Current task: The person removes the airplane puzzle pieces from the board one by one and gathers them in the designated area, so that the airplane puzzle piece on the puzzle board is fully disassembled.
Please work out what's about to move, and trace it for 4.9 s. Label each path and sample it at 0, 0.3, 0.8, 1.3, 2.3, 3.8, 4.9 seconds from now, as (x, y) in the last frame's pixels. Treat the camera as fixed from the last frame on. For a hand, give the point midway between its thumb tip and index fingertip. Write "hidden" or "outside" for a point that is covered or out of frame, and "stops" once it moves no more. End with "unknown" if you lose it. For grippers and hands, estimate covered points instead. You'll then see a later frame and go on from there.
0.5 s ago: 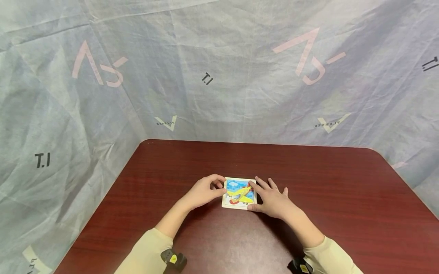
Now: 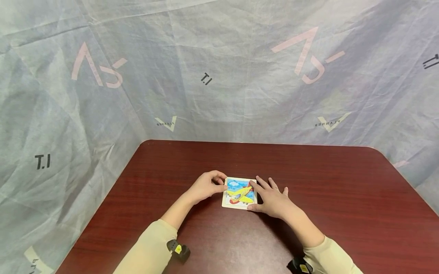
blue corner puzzle piece with cloud: (233, 185) (233, 185) (233, 184) (233, 185) (232, 183) (227, 181) (209, 182)
left hand: (230, 183) (231, 182) (233, 183) (233, 183) (231, 182) (228, 178) (210, 178)

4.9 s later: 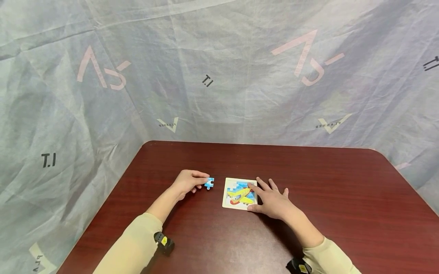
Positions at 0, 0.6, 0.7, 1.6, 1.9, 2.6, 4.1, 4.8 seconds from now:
blue corner puzzle piece with cloud: (209, 183) (200, 183) (198, 184) (187, 184) (187, 184) (185, 184) hidden hidden
left hand: (211, 178) (202, 178) (200, 179) (189, 179) (188, 179) (187, 179) (199, 178) (214, 182)

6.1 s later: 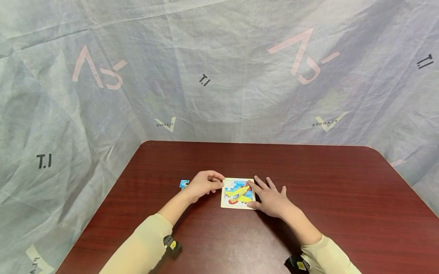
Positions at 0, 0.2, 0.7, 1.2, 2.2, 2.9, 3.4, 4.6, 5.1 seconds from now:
left hand: (226, 182) (229, 182) (233, 182) (235, 184) stops

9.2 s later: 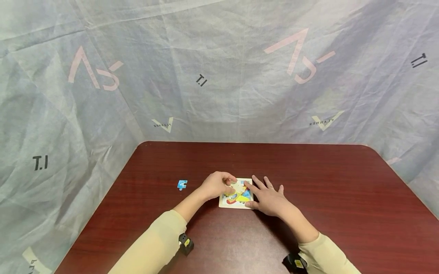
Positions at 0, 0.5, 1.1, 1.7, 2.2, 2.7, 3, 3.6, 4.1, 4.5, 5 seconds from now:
blue edge puzzle piece with two tabs: (238, 187) (238, 188) (237, 183) (233, 179) (228, 180) (218, 181) (211, 181) (204, 183) (201, 184) stops
left hand: (238, 187) (238, 189) (236, 184) (232, 181) (229, 180) (218, 178) (211, 178) (205, 180) (201, 180) stops

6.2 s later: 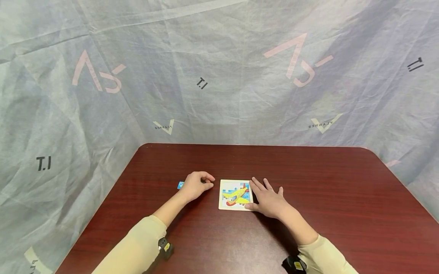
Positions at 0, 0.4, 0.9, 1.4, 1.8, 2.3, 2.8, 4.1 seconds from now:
left hand: (216, 183) (220, 183) (225, 184) (230, 185) (236, 185) (240, 187) (241, 188) (245, 185)

